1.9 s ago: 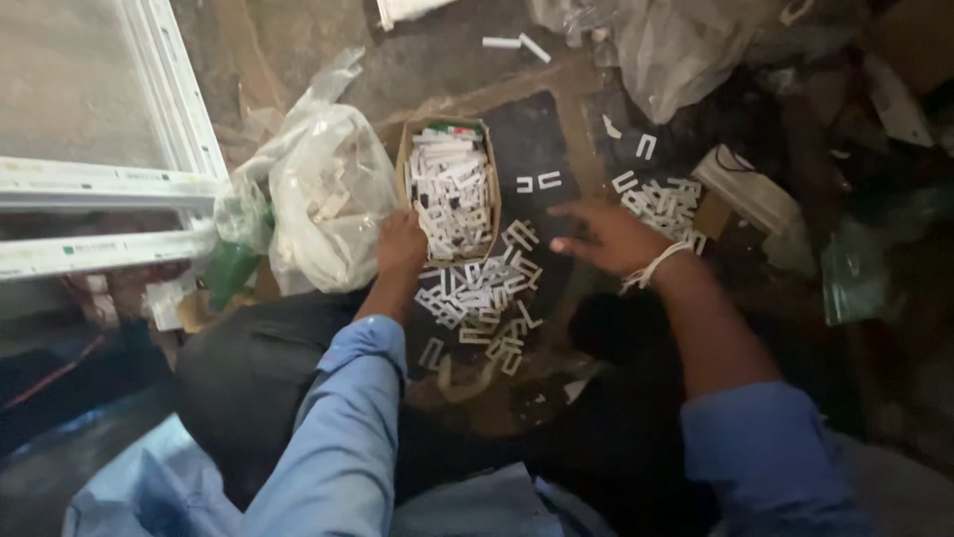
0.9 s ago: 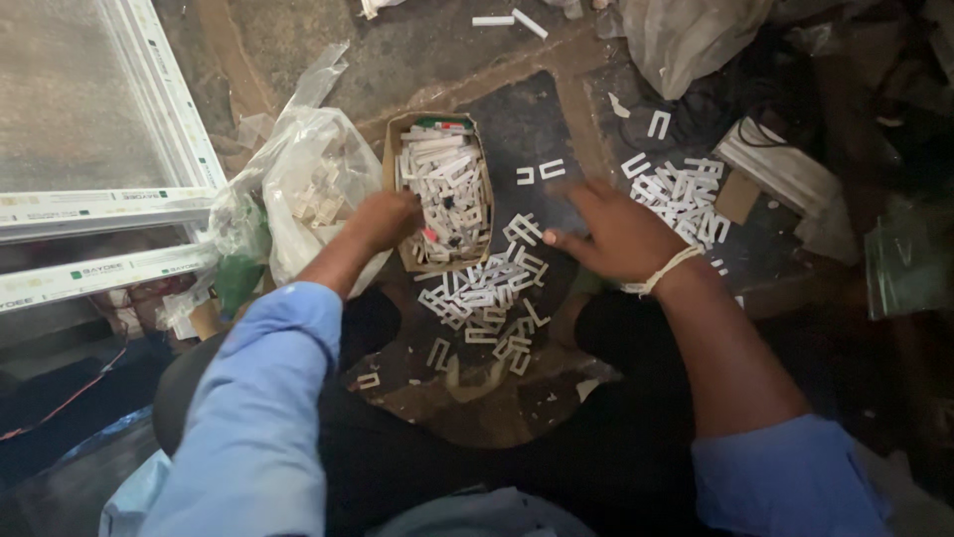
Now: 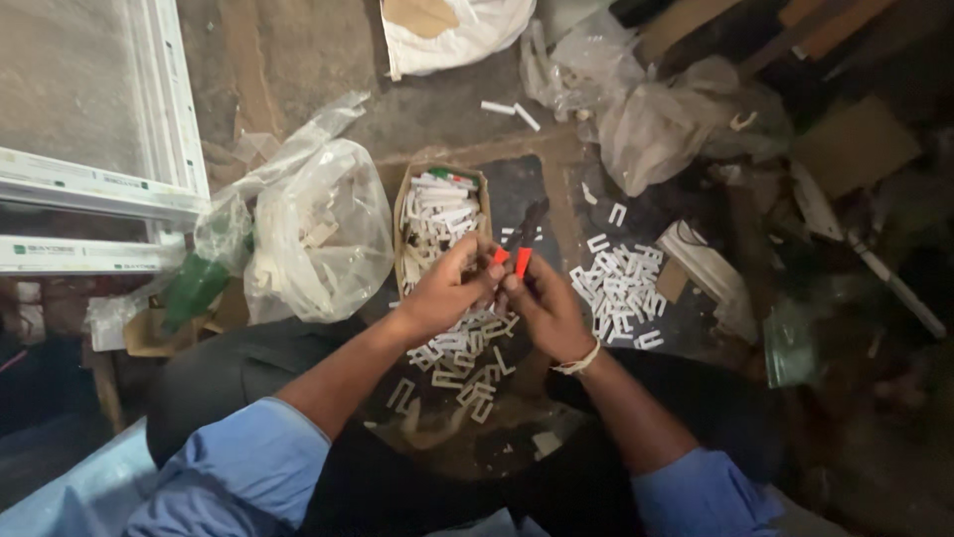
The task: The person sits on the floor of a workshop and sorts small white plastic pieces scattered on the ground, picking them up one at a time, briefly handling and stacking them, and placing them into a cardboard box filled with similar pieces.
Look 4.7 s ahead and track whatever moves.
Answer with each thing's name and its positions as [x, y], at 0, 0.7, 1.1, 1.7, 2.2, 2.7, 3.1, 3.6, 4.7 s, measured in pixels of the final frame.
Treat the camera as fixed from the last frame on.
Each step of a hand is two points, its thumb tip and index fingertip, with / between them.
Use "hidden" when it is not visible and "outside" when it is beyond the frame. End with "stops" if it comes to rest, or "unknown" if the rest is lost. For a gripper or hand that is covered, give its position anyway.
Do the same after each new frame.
red-handled pliers: [516, 257] [519, 274] [532, 299] [526, 316] [525, 312] [539, 299] [526, 295] stops
left hand: [501, 266]/[501, 260] [506, 289]/[497, 268] [526, 326]/[516, 263] [511, 309]/[510, 297] [509, 306]/[514, 294] [520, 327]/[507, 297] [516, 331]/[495, 297] [499, 317]/[498, 276] [498, 282]/[485, 262]
right hand: [508, 277]/[496, 273] [531, 291]/[515, 303] [522, 308]/[497, 295] [510, 329]/[495, 349] [517, 319]/[504, 354] [514, 307]/[513, 304] [507, 305]/[503, 301] [523, 295]/[515, 297] [516, 290]/[505, 276]

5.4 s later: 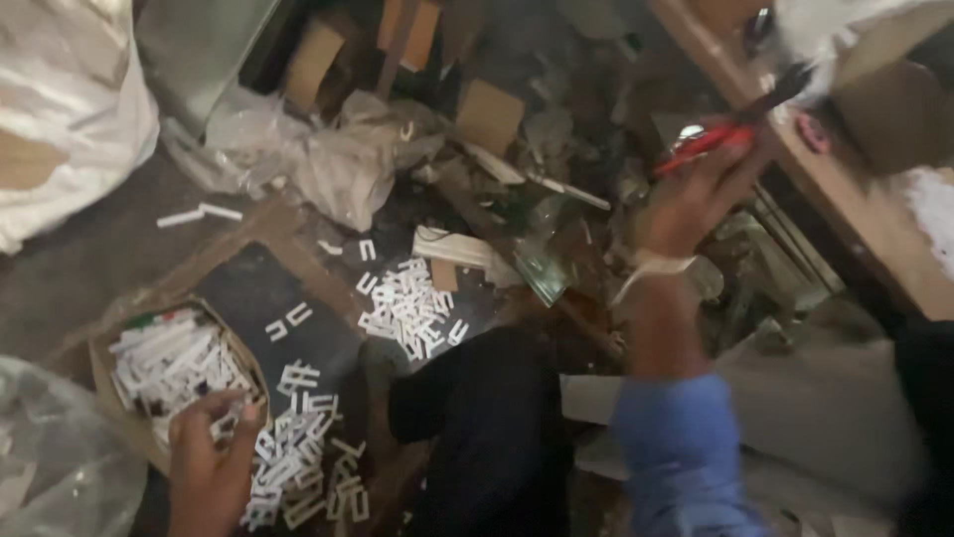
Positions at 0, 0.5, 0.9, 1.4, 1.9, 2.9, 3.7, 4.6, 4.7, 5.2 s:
small stack of white plastic strips: hidden hidden hidden hidden [170, 418] [311, 517] [287, 504] [261, 322] [262, 327] [287, 350]
white plastic strip: hidden hidden hidden hidden hidden hidden hidden [207, 393] [218, 405] [247, 384]
left hand: [251, 411]/[236, 400] [149, 381]/[112, 381] [60, 365]/[35, 369] outside outside [198, 404]/[185, 385] [169, 390]/[178, 374] [210, 375]/[207, 385] [224, 387]/[221, 395] [251, 406]/[256, 380]

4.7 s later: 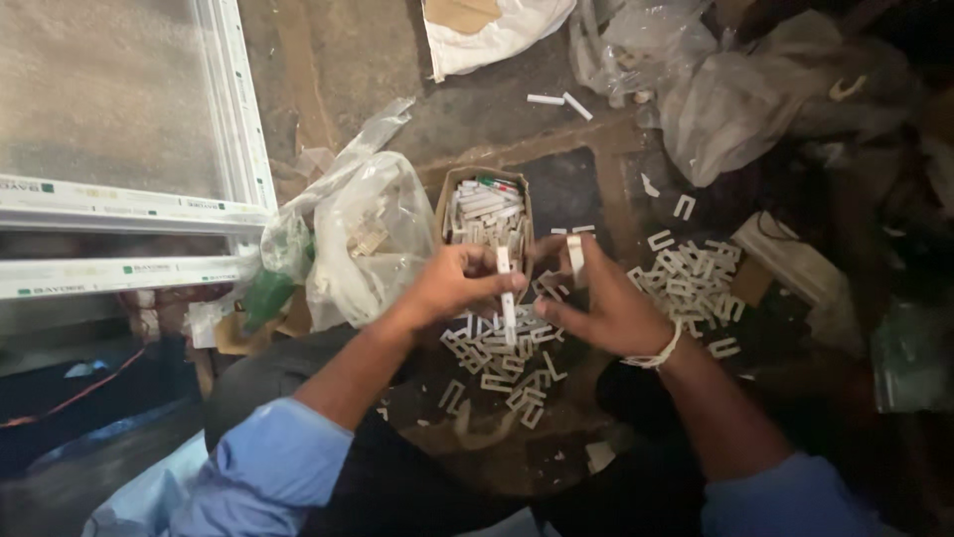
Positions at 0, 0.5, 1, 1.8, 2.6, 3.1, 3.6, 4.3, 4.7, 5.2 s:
small stack of white plastic strips: [575, 254] [585, 291] [638, 245] [553, 291] [549, 293] [570, 276] [561, 299] [553, 293] [578, 274] [545, 300]
white plastic strip: [505, 291] [536, 293] [529, 295] [517, 267] [514, 305] [517, 313] [522, 316] [523, 316] [520, 247] [532, 237]
left hand: [517, 281]/[511, 283] [527, 312]/[541, 291] [524, 303]/[547, 281] [514, 283]/[527, 268] [499, 276]/[532, 299] [554, 329]/[545, 313] [538, 330]/[531, 304] [544, 322]/[536, 304] [483, 255]/[542, 256] [516, 264]/[545, 248]
right hand: [537, 308]/[545, 251] [519, 341]/[560, 284] [678, 242]/[621, 251] [567, 268]/[542, 286] [569, 271]/[553, 259] [582, 272]/[571, 268] [618, 270]/[565, 293] [610, 272]/[541, 277] [571, 267]/[571, 253] [542, 296]/[546, 271]

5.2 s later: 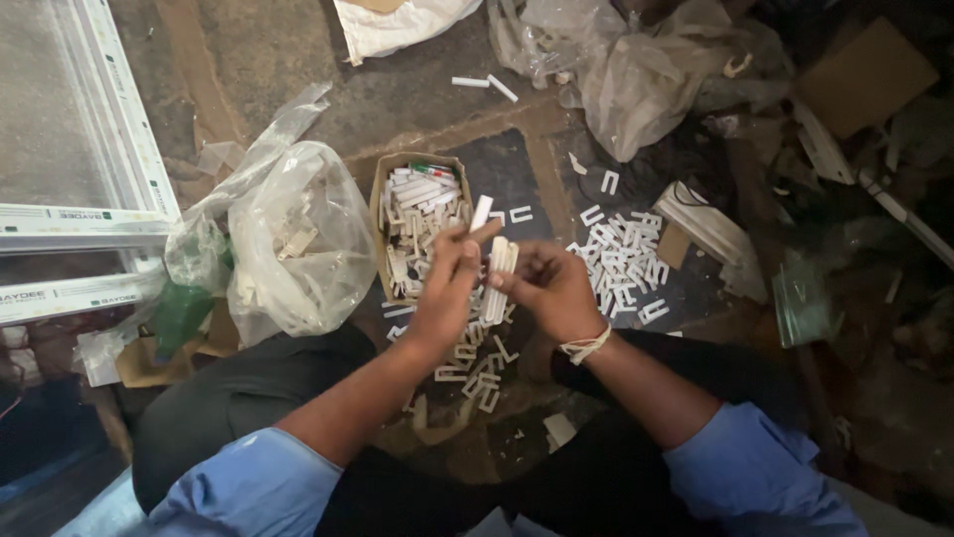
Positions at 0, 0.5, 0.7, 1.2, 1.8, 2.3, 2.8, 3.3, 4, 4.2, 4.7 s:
small stack of white plastic strips: [498, 279] [497, 280] [506, 272] [478, 252] [470, 242] outside outside hidden hidden hidden hidden
white plastic strip: [480, 216] [445, 246] [443, 262] [418, 237] [370, 209] [346, 193] [360, 190] [466, 218] [528, 216] [515, 98] [513, 67]
left hand: [467, 244]/[492, 227] [457, 264]/[449, 247] [484, 279]/[476, 267] [462, 254]/[441, 230] [428, 233]/[420, 219] [388, 205]/[397, 213] [387, 220]/[392, 220] [450, 217]/[462, 214] [419, 211]/[396, 202] [382, 198]/[356, 185] [421, 197]/[406, 159]
right hand: [495, 275]/[496, 250] [495, 273]/[505, 238] [501, 260]/[516, 238] [516, 242]/[524, 252] [491, 271]/[501, 238] outside outside [897, 168]/[924, 151] [522, 244]/[533, 241] [568, 178]/[572, 169] [570, 230]/[575, 207]

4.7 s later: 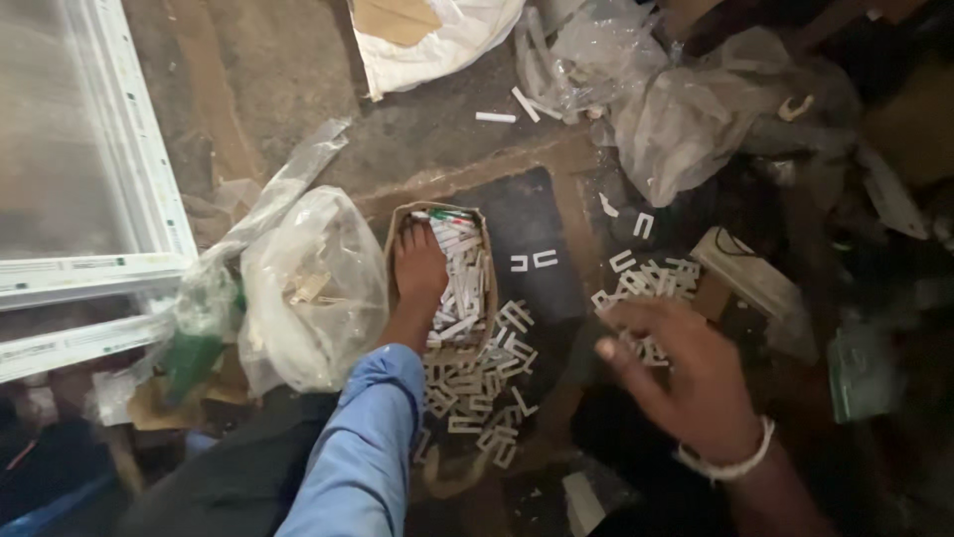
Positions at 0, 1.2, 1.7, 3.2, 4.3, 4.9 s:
white plastic strip: hidden [515, 346] [537, 351] [521, 182] stops
white plastic strip: hidden [500, 326] [509, 338] [558, 193] [590, 172] [590, 172]
white plastic strip: hidden hidden hidden hidden [513, 353] [514, 387]
white plastic strip: hidden [485, 316] [477, 313] [471, 323] [475, 337] [472, 349]
left hand: [440, 247]/[425, 206] [504, 342]/[498, 297] [490, 337]/[491, 308] [456, 321]/[480, 316] [506, 366]/[511, 344] [504, 378]/[519, 363]
right hand: [604, 343]/[611, 315] [526, 318]/[522, 290] [553, 331]/[539, 295] [612, 265]/[624, 246] [524, 359]/[526, 355] [541, 368]/[537, 361]

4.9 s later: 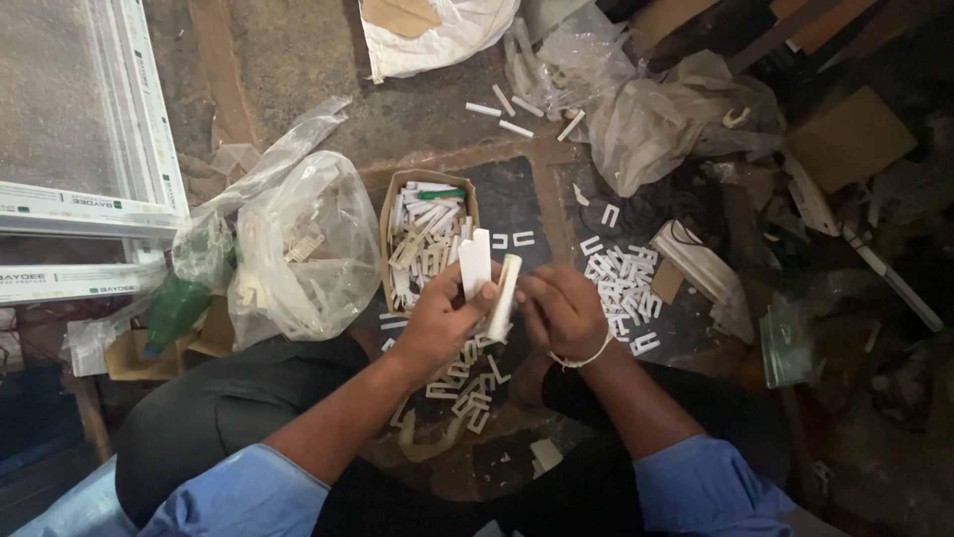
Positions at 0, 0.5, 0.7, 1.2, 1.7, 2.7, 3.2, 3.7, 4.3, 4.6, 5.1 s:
white plastic strip: [504, 295] [502, 286] [501, 285] [498, 282] [500, 271] [523, 196] [535, 157] stops
white plastic strip: [481, 257] [478, 265] [481, 266] [479, 295] [467, 270] [494, 264] [500, 276] [524, 231] [503, 137] [490, 84] [490, 84]
white plastic strip: [470, 265] [464, 274] [466, 277] [463, 285] [448, 274] [472, 267] [481, 267] [466, 257] [494, 292] [550, 182] [540, 125]
white plastic strip: hidden hidden hidden hidden hidden hidden [475, 269] [457, 254] [448, 254] [461, 258] [484, 302]
left hand: [496, 288]/[507, 282] [504, 298]/[501, 281] [501, 299]/[499, 282] [498, 310]/[490, 297] [499, 291]/[482, 275] [483, 282]/[488, 272] [486, 278]/[502, 286] [471, 269]/[490, 269] [455, 267]/[467, 267] [462, 271]/[465, 255] [452, 253]/[410, 214]
right hand: [525, 289]/[524, 277] [521, 288]/[521, 273] [520, 289]/[519, 275] [513, 305]/[511, 286] [527, 276]/[512, 255] [552, 234]/[539, 227] [515, 264]/[508, 263] [553, 229]/[541, 233] [498, 275]/[500, 287] [571, 218]/[562, 229] [503, 280]/[501, 284]

